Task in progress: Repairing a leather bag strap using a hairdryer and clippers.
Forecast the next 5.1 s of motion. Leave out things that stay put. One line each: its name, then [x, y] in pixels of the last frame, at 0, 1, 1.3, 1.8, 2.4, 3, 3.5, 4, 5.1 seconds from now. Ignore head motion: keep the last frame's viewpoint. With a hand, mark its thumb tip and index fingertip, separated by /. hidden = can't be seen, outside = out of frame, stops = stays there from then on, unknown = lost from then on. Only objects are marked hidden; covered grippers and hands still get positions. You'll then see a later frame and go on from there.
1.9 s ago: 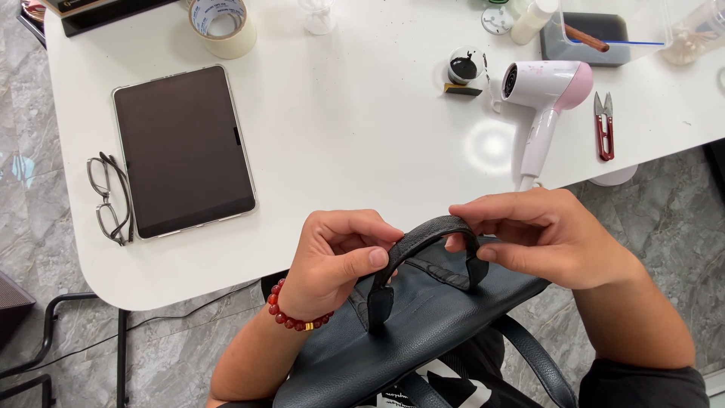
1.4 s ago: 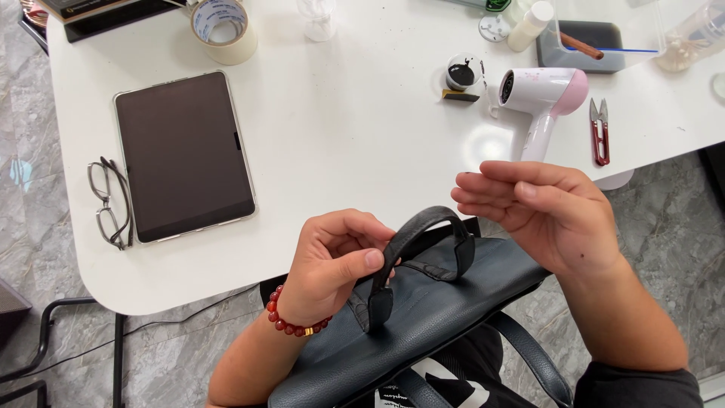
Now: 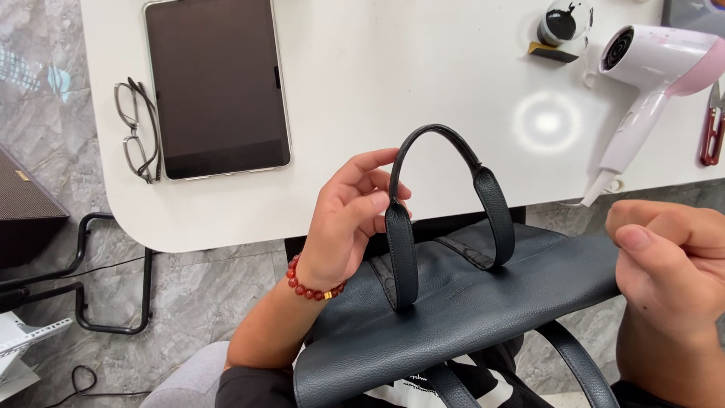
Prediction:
dark leather handbag: [453, 300] [469, 306] [473, 309] [474, 298] [478, 296] [469, 285] [453, 309] [448, 307] [534, 259]
left hand: [381, 193]/[396, 157] [394, 223]/[410, 179] [394, 224]/[415, 186] [399, 234]/[416, 187] [396, 270]/[420, 200] [410, 245]/[431, 202] [427, 175]/[423, 140] [415, 183]/[419, 158] [437, 281]/[425, 273]
right hand: [632, 234]/[654, 274] [535, 336]/[537, 303] [532, 357]/[532, 314] [525, 333]/[529, 297] [523, 303]/[534, 275] [544, 235]/[534, 178] [525, 246]/[504, 176] [520, 252]/[495, 187] [514, 319]/[515, 308]

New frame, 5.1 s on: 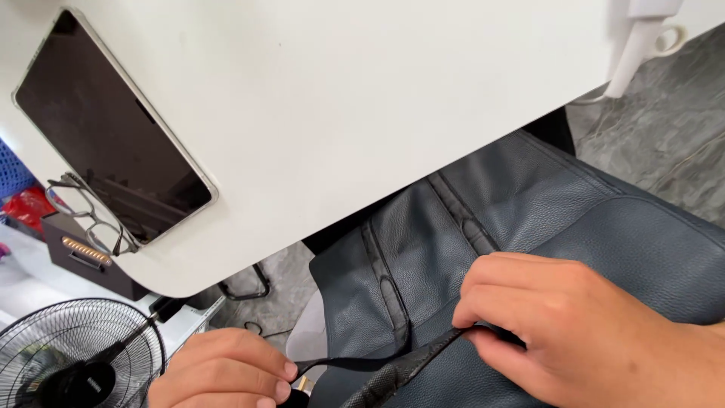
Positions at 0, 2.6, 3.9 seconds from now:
dark leather handbag: [498, 255] [462, 285] [506, 299]
right hand: [477, 348]/[476, 333] [506, 276]/[489, 262] [537, 351]/[522, 326]

